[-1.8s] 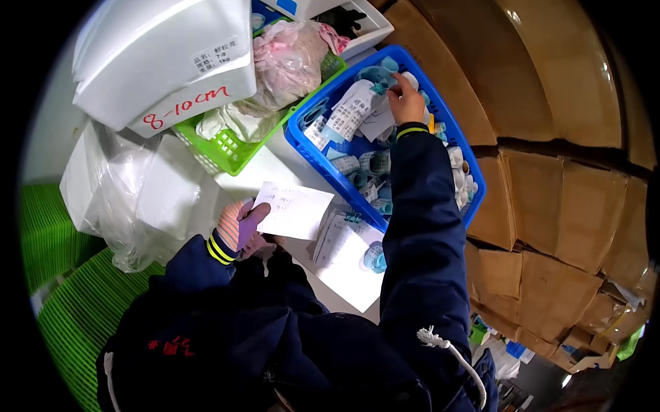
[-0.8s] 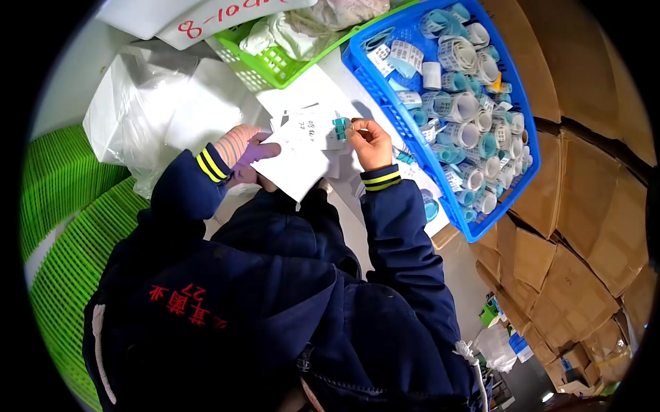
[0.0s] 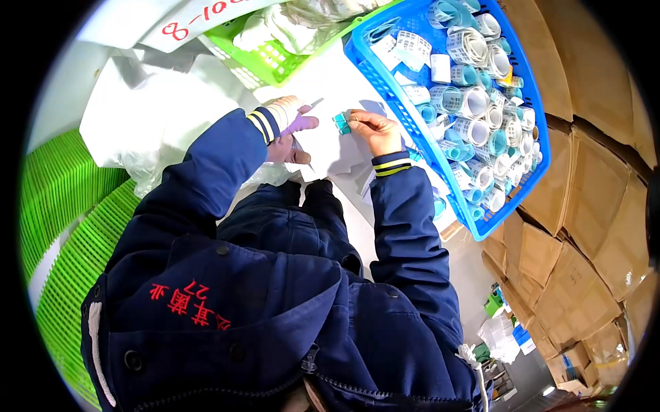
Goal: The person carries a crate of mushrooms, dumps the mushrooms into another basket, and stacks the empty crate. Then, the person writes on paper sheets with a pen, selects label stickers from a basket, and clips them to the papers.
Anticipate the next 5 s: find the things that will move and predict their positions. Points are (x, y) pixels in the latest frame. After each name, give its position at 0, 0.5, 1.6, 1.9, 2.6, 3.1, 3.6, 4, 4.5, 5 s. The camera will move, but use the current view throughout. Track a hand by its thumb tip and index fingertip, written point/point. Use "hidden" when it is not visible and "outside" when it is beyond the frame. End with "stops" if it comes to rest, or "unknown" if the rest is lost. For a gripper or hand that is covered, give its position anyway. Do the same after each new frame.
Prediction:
paper stack with teal binder clip: (328, 142) (319, 120) stops
white handwritten paper sheet: (317, 143) (315, 122) stops
left hand: (312, 110)/(308, 109) (321, 157)/(323, 148) (442, 268)/(467, 249) (435, 264)/(446, 236) (447, 261)/(446, 237) (439, 264)/(442, 235) (436, 262)/(442, 235) (446, 249)/(444, 244) (429, 262)/(439, 243) (422, 258)/(439, 241)
right hand: (351, 124)/(352, 116) (381, 157)/(380, 148) (503, 205)/(506, 202) (488, 202)/(489, 200) (501, 204)/(503, 200) (500, 196)/(503, 192) (501, 196)/(505, 188) (498, 193)/(500, 191) (518, 207)/(520, 204) (506, 208)/(509, 206)

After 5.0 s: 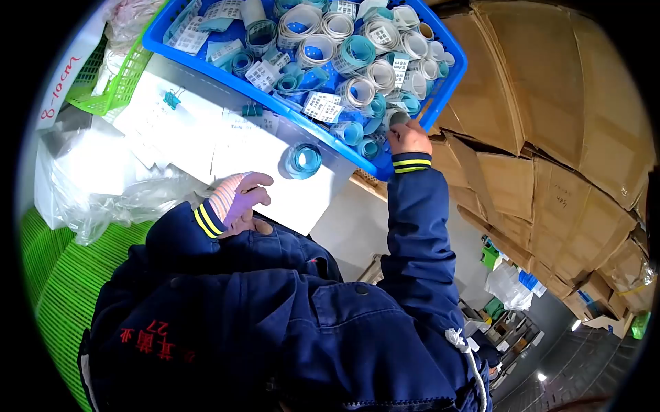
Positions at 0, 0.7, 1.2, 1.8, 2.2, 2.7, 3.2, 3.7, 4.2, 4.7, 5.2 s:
light blue label roll: (369, 148) (369, 148) (369, 148) (369, 148) (372, 152) (378, 144) (386, 146) (330, 159) (296, 158) (288, 179) (292, 145)
left hand: (258, 231)/(264, 203) (200, 184)/(209, 173) (168, 174)/(162, 157) (249, 209)/(257, 210) (268, 201)/(278, 192) (262, 196)/(272, 189) (264, 195)/(273, 187) (293, 181)/(302, 160) (271, 168)/(284, 173) (268, 179)/(268, 186) (269, 165)/(279, 150)
right hand: (390, 132)/(395, 127) (388, 150)/(397, 147) (390, 150)/(392, 160) (403, 152)/(406, 150) (380, 149)/(384, 144) (394, 144)/(396, 140) (402, 147)/(401, 147) (345, 160)/(335, 164) (318, 163)/(315, 177) (356, 150)/(354, 138) (338, 174)/(342, 144)

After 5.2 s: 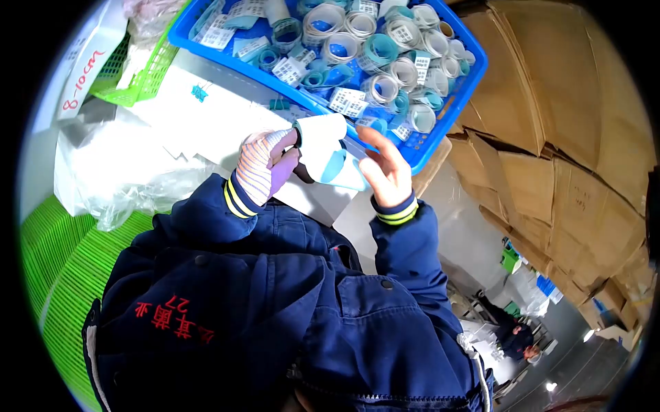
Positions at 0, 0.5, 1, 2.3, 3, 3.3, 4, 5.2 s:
light blue label roll: (320, 136) (362, 159) (370, 203) (359, 173) (401, 136) stops
small blue backing paper scrap: hidden hidden hidden hidden hidden (414, 146) (316, 199) hidden
left hand: (298, 153)/(308, 140) (336, 183)/(352, 170) (353, 254)/(360, 239) (338, 231)/(351, 211) (279, 204)/(290, 174) (272, 202)/(281, 161) (288, 228)/(295, 219) (271, 209)/(280, 205)
right hand: (362, 162)/(366, 135) (368, 197)/(353, 184) (362, 256)/(371, 253) (399, 249)/(405, 243) (402, 142)/(408, 140) (404, 141)/(412, 138) (314, 195)/(308, 184) (356, 100)/(353, 83)

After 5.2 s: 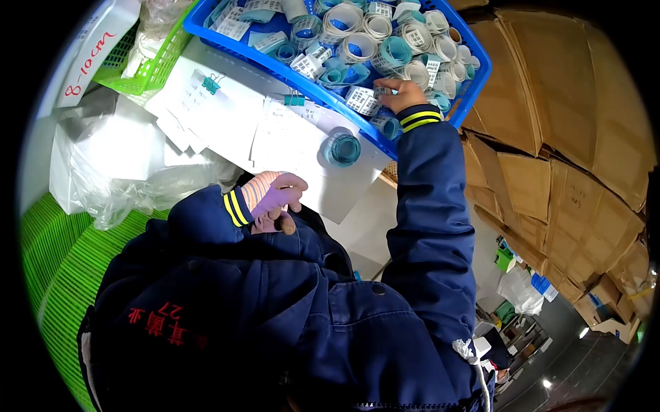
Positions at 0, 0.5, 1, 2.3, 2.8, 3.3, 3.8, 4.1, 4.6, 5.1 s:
printed white label roll: (362, 100) (362, 97) (358, 118) (396, 137) (440, 90) (425, 107) (417, 101) (398, 84) hidden hidden
small blue backing paper scrap: hidden hidden (398, 139) (415, 169) (473, 185) (475, 201) (467, 189) (451, 195) (296, 231) (247, 216)
small white label sticker: hidden hidden hidden hidden (458, 162) (465, 178) (456, 165) (433, 172) (246, 239) (196, 184)
left hand: (294, 203)/(302, 200) (301, 195)/(307, 187) (343, 122)/(337, 140) (363, 176)/(399, 142) (432, 99)/(418, 106) (405, 112)/(401, 107) (418, 106)/(407, 87) (441, 186)/(418, 157) (235, 277)/(235, 275) (179, 290)/(174, 273)
right hand: (377, 97)/(374, 81) (369, 105)/(373, 96) (364, 136)/(364, 132) (390, 156)/(399, 142) (461, 171)/(465, 168) (468, 187)/(470, 184) (460, 175)/(467, 167) (437, 185)/(455, 165) (265, 233)/(273, 229) (214, 221)/(214, 194)

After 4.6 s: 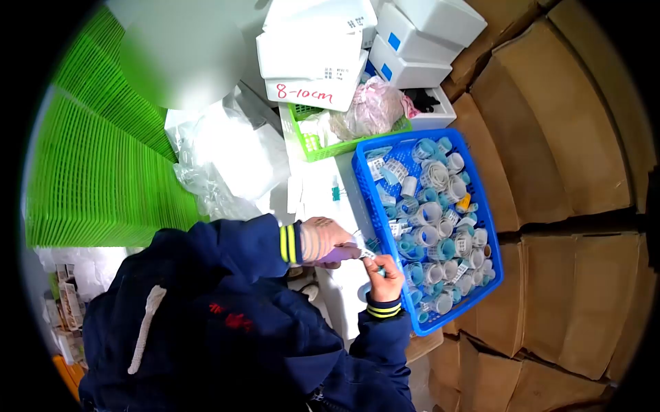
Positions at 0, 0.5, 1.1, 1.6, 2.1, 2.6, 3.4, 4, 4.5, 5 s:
small blue backing paper scrap: (381, 272) (376, 244) (376, 221) (433, 227) (476, 234) (495, 258) (452, 272) (464, 235) (363, 185) (363, 215)
small white label sticker: (365, 252) (372, 213) (383, 192) (438, 202) (489, 211) (522, 218) (478, 236) (505, 218) (440, 206) (389, 198)
white foam box: (441, 16) (441, 16) (441, 16) (442, 21) (465, 20) (392, 129) (403, 154) (417, 158) (414, 155) (378, 97)
small handwritten paper note: hidden hidden hidden hidden hidden (346, 164) (346, 164) (346, 164) (370, 149) (366, 182)
left hand: (359, 256)/(344, 262) (282, 243)/(286, 235) (338, 70)/(342, 53) (453, 2)/outside (437, 35)/(443, 20) (296, 99)/(297, 87) (290, 114)/(301, 93) (332, 111)/(347, 86) (327, 114)/(340, 101) (320, 87)/(335, 69)
right hand: (366, 262)/(370, 264) (362, 233)/(369, 225) (366, 206)/(377, 201) (426, 212)/(433, 208) (475, 217)/(482, 217) (501, 229)/(510, 218) (455, 242)/(471, 234) (457, 218)/(498, 225) (375, 179)/(392, 146) (364, 204)/(388, 193)

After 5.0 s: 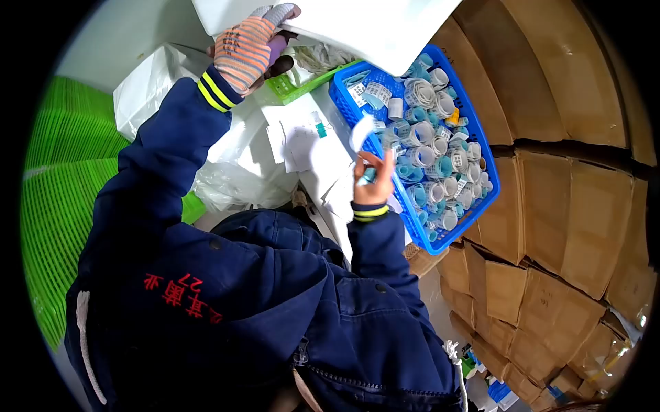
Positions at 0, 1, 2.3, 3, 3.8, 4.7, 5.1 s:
paper stack with teal binder clip: (298, 142) (298, 142) (300, 157) (300, 160) (300, 157) (301, 161) (300, 155)
small blue backing paper scrap: (367, 175) (362, 165) (327, 142) (331, 137) (335, 135) stops
small white label sticker: (393, 150) (367, 132) (323, 118) (319, 118) (318, 118) (317, 124) (321, 120)
small handwritten paper note: (361, 134) hidden (283, 159) (293, 156) (294, 150) (296, 158) (294, 151)
left hand: (280, 37)/(296, 10) outside (275, 148)/(273, 146) (294, 131)/(293, 135) (306, 105)/(306, 114) (311, 120)/(310, 122) (309, 98)/(312, 105)
right hand: (364, 160)/(392, 147) (353, 158)/(373, 139) (319, 138)/(328, 123) (317, 135)/(322, 122) (320, 133)/(323, 123) stops

